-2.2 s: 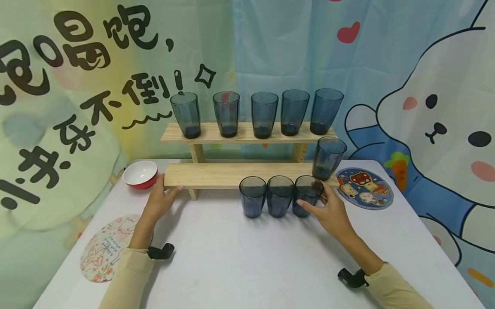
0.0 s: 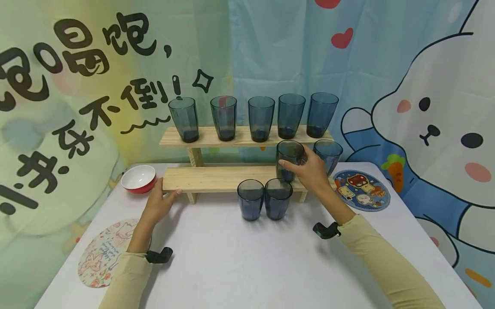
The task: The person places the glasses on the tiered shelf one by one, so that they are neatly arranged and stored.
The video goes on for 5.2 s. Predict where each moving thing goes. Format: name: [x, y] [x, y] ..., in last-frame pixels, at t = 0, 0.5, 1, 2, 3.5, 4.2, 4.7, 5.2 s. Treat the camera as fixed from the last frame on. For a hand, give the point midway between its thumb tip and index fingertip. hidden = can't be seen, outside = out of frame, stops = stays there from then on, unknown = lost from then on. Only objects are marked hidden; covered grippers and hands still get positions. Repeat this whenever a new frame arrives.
dark blue drinking glass: [278, 199] [278, 199] [278, 199] [277, 199] [272, 174] [262, 170] [252, 163] [248, 162]
right hand: [293, 153] [293, 157] [301, 176] [282, 192] [276, 169] [265, 167] [255, 158] [252, 153]

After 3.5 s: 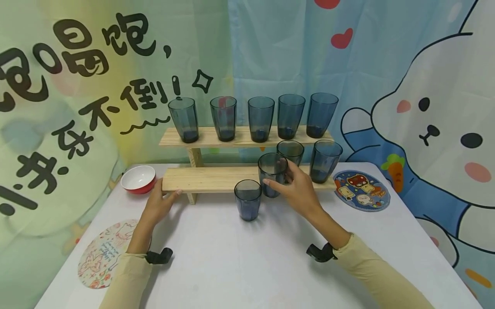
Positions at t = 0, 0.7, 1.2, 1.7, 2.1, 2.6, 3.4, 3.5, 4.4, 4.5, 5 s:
dark blue drinking glass: [272, 174] [262, 170] [252, 163] [248, 162] stops
dark blue drinking glass: [248, 200] [248, 200] [248, 200] [248, 200] [248, 200] [248, 200] [241, 200] [241, 200] [232, 200] [228, 198] [207, 176]
right hand: [276, 169] [265, 168] [255, 158] [252, 153] [256, 153] [261, 170] [248, 191] [248, 191] [239, 190] [234, 188] [215, 167]

